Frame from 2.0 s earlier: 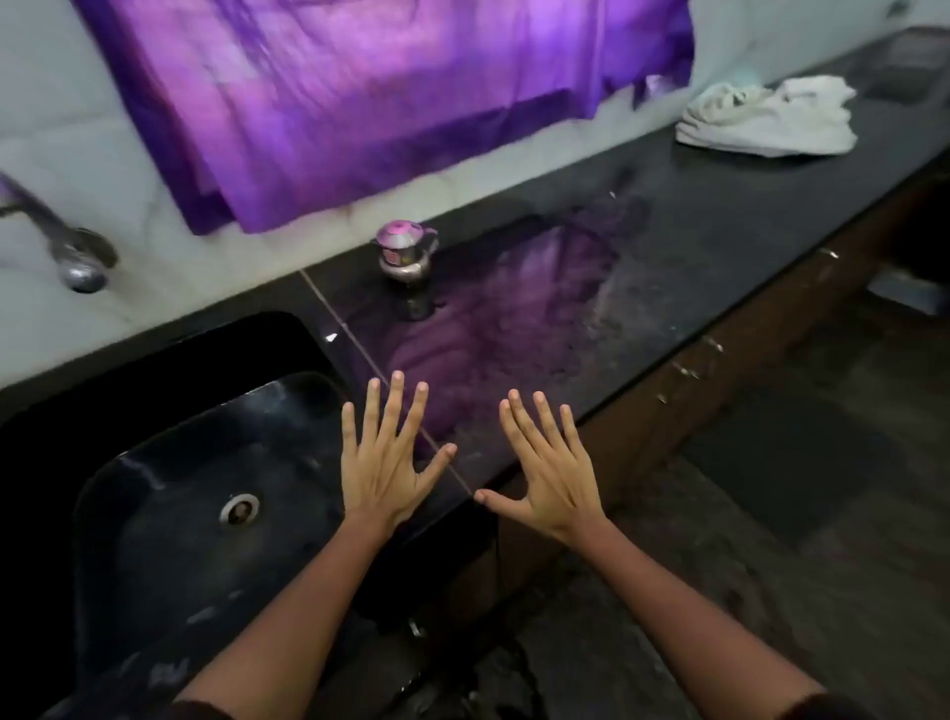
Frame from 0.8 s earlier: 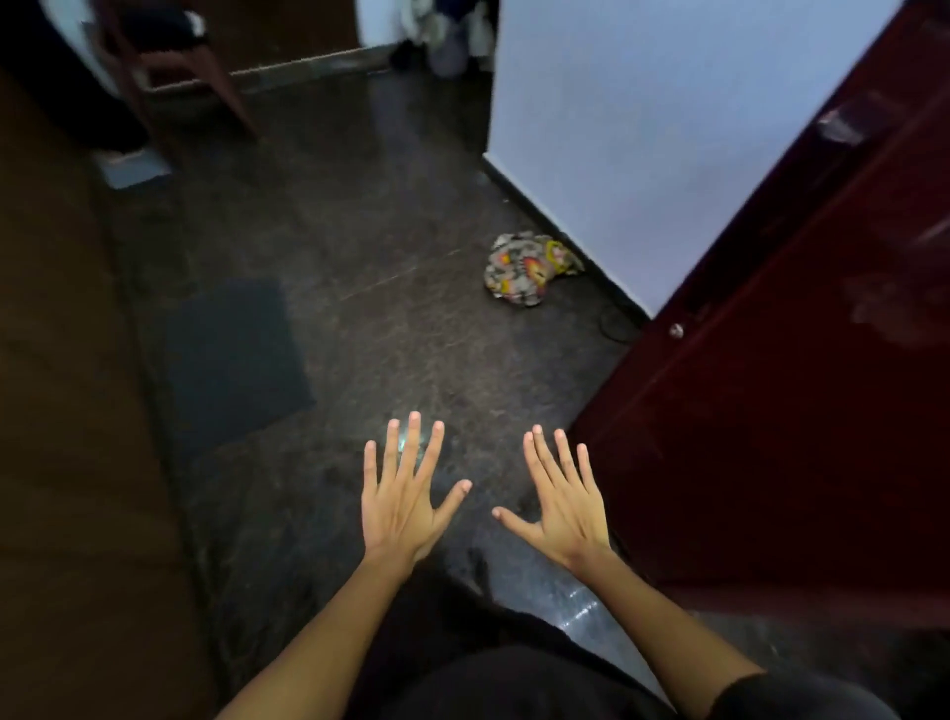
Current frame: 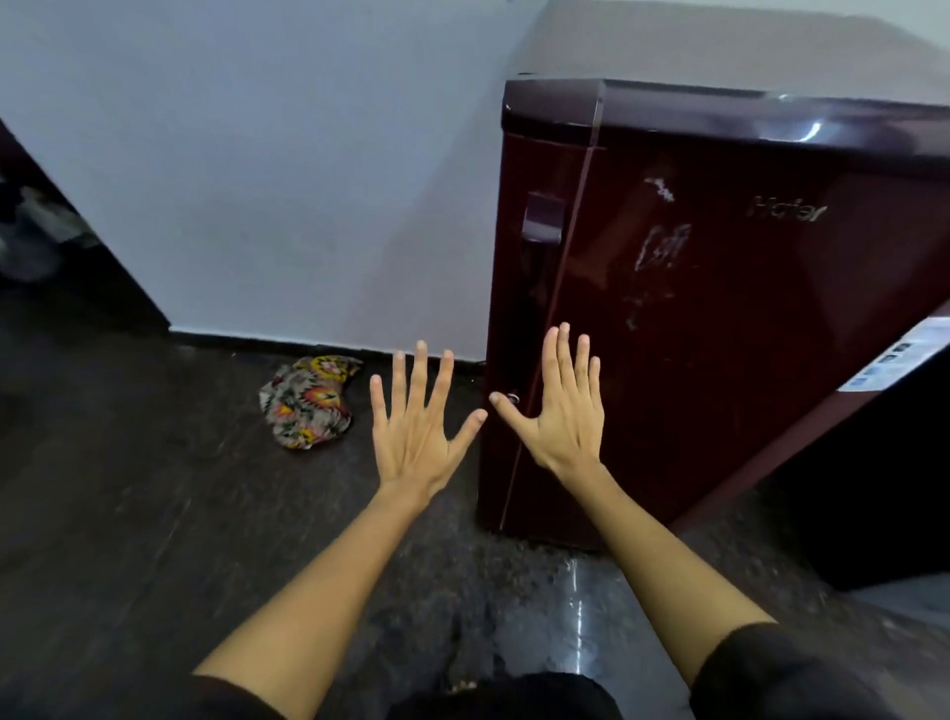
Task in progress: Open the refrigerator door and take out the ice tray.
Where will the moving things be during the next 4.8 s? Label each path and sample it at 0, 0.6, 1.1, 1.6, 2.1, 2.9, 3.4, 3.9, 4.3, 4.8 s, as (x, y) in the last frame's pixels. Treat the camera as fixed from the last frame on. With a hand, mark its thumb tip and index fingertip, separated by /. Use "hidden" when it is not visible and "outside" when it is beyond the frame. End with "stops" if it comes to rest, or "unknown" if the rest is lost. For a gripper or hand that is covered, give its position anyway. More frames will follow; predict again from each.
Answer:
maroon refrigerator door: (675, 312) (675, 312) (687, 312) (696, 334) (707, 421) (777, 584) (914, 656) outside outside outside
left hand: (477, 406)/(438, 350) (489, 333)/(453, 276) (486, 325)/(446, 263) (473, 343)/(425, 273) (528, 488)/(471, 401) outside outside outside outside outside
right hand: (494, 391)/(559, 328) (510, 305)/(542, 288) (509, 307)/(537, 299) (510, 324)/(541, 314) (569, 471)/(604, 431) outside outside outside outside outside

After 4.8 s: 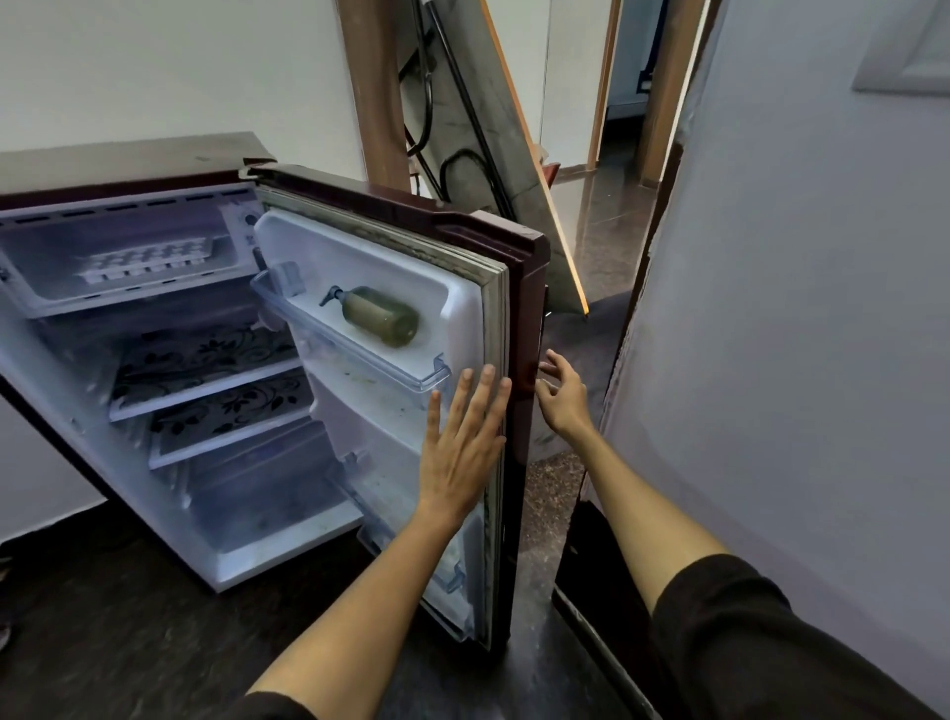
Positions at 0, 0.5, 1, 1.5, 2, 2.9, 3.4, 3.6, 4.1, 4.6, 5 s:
maroon refrigerator door: (404, 386) (428, 367) stops
white ice tray: (145, 260) (145, 260) (145, 260) (145, 260) (145, 260) (141, 257) (139, 258) (135, 260) (153, 364) (209, 514) (271, 615)
left hand: (495, 432)/(501, 374) (387, 555)/(373, 494) (186, 613)/(153, 573) (80, 449)/(27, 422) (92, 331)/(38, 312) (74, 270)/(54, 260) (64, 280)/(77, 280) (62, 291)/(70, 285) (69, 405)/(53, 395) (117, 522)/(143, 490) (214, 556)/(240, 543)
right hand: (537, 382)/(548, 355) (505, 515)/(514, 484) (306, 569)/(320, 536) (181, 444)/(203, 415) (174, 320)/(191, 299) (193, 244)/(211, 232) (193, 250)/(210, 239) (191, 254)/(209, 241) (213, 368)/(238, 346) (241, 555)/(297, 522) outside/(330, 703)

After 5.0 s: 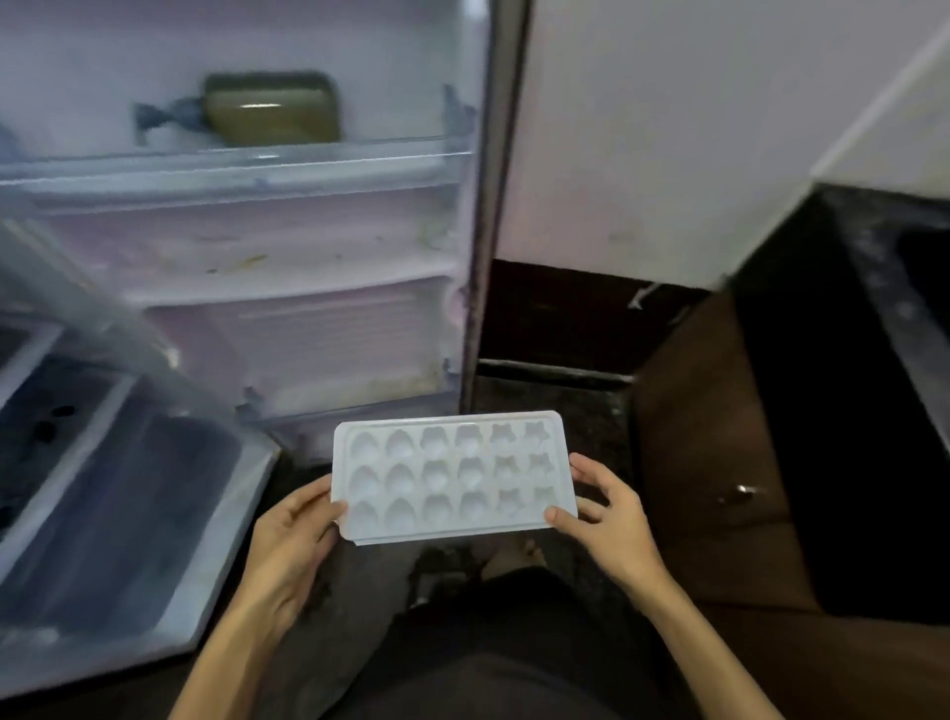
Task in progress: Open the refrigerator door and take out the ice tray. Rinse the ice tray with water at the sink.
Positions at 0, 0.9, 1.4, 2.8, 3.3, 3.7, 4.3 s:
white ice tray: (453, 477) (934, 395) outside outside outside outside outside
left hand: (344, 507)/(344, 480) (807, 335)/(816, 329) outside outside outside outside outside
right hand: (543, 512)/(566, 452) outside outside outside outside outside outside

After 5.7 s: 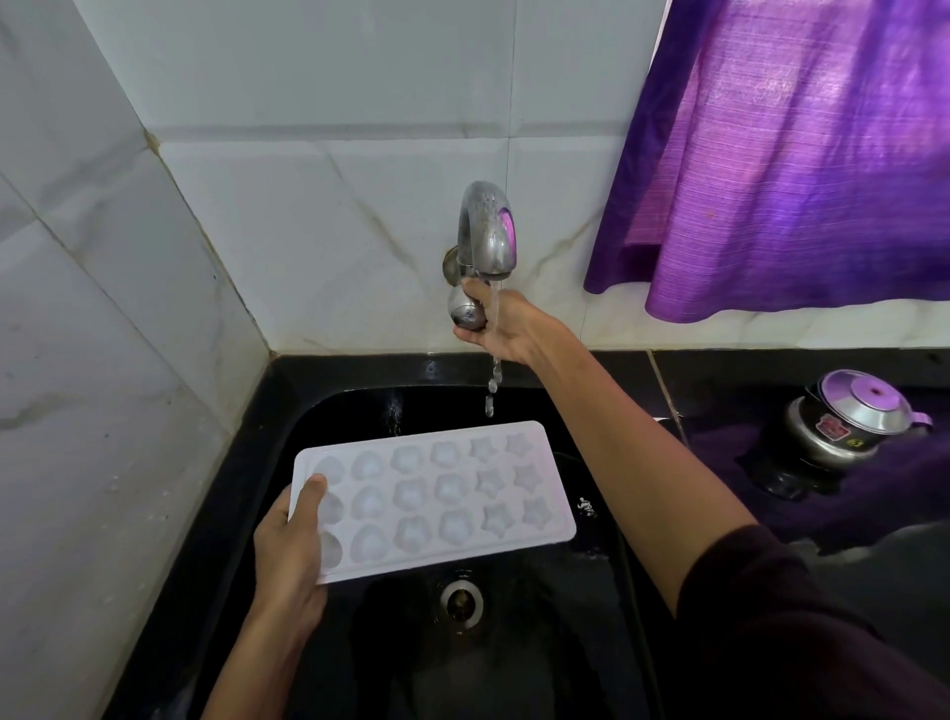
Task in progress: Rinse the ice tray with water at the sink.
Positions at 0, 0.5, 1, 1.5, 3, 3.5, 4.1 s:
white ice tray: (430, 497) (415, 483) (417, 466) (429, 468) (486, 454) (516, 458) (528, 458)
left hand: (322, 470)/(335, 470) (306, 460)/(319, 461) (322, 452)/(334, 451) (324, 454)/(338, 454) (377, 433)/(392, 434) (405, 424)/(425, 428) (399, 421)/(436, 431)
right hand: (457, 286)/(450, 291) (459, 365)/(486, 342) (457, 478)/(488, 399) (465, 499)/(494, 406) (465, 463)/(469, 396) (450, 469)/(454, 403) (424, 507)/(409, 444)

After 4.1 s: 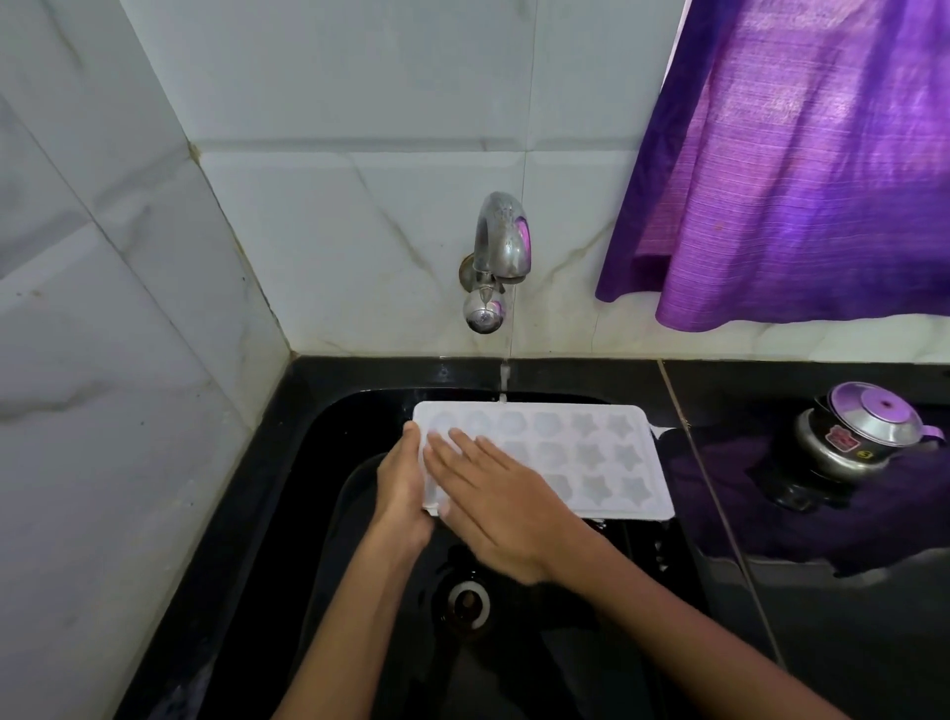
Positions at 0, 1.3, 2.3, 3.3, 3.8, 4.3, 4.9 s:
white ice tray: (537, 459) (486, 561) (482, 500) (468, 448) (482, 463) (492, 456) (510, 460)
left hand: (414, 419)/(448, 430) (328, 518)/(397, 521) (357, 489)/(356, 458) (356, 447)/(360, 420) (357, 456)/(358, 428) (375, 444)/(376, 418) (389, 442)/(393, 417)
right hand: (437, 499)/(424, 440) (607, 537)/(609, 505) (513, 469)/(537, 425) (498, 451)/(523, 387) (515, 441)/(539, 382) (474, 477)/(491, 412) (454, 476)/(460, 415)

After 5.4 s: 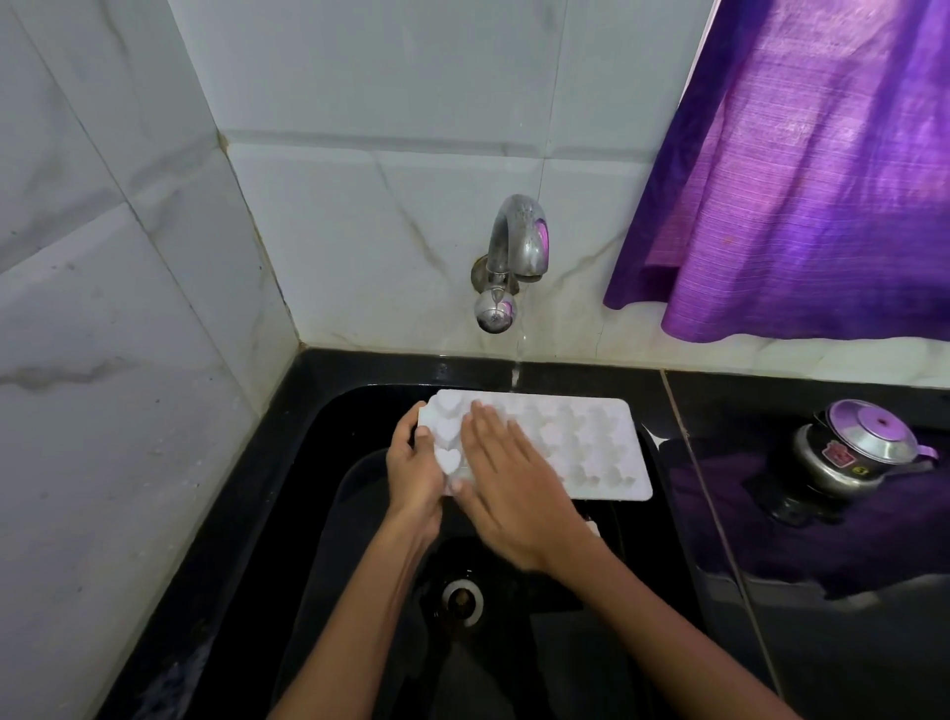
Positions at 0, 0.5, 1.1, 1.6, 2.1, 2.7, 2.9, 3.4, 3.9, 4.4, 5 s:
white ice tray: (531, 445) (564, 455) (536, 421) (556, 443) (469, 489) (458, 501) (461, 495) (452, 489) (455, 485) (502, 512) (502, 539)
left hand: (421, 427)/(426, 401) (446, 427)/(449, 403) (423, 410)/(433, 388) (442, 423)/(449, 399) (350, 477)/(359, 448) (345, 489)/(355, 458) (352, 482)/(362, 453) (349, 480)/(372, 462) (355, 479)/(374, 460) (369, 489)/(404, 453) (391, 536)/(392, 502)
right hand: (452, 471)/(467, 409) (449, 464)/(444, 410) (441, 488)/(431, 442) (463, 482)/(447, 445) (523, 311)/(519, 315) (464, 306)/(473, 310) (473, 296)/(474, 311) (483, 294)/(481, 302) (523, 294)/(525, 322) (585, 476)/(577, 447) (607, 521)/(608, 475)

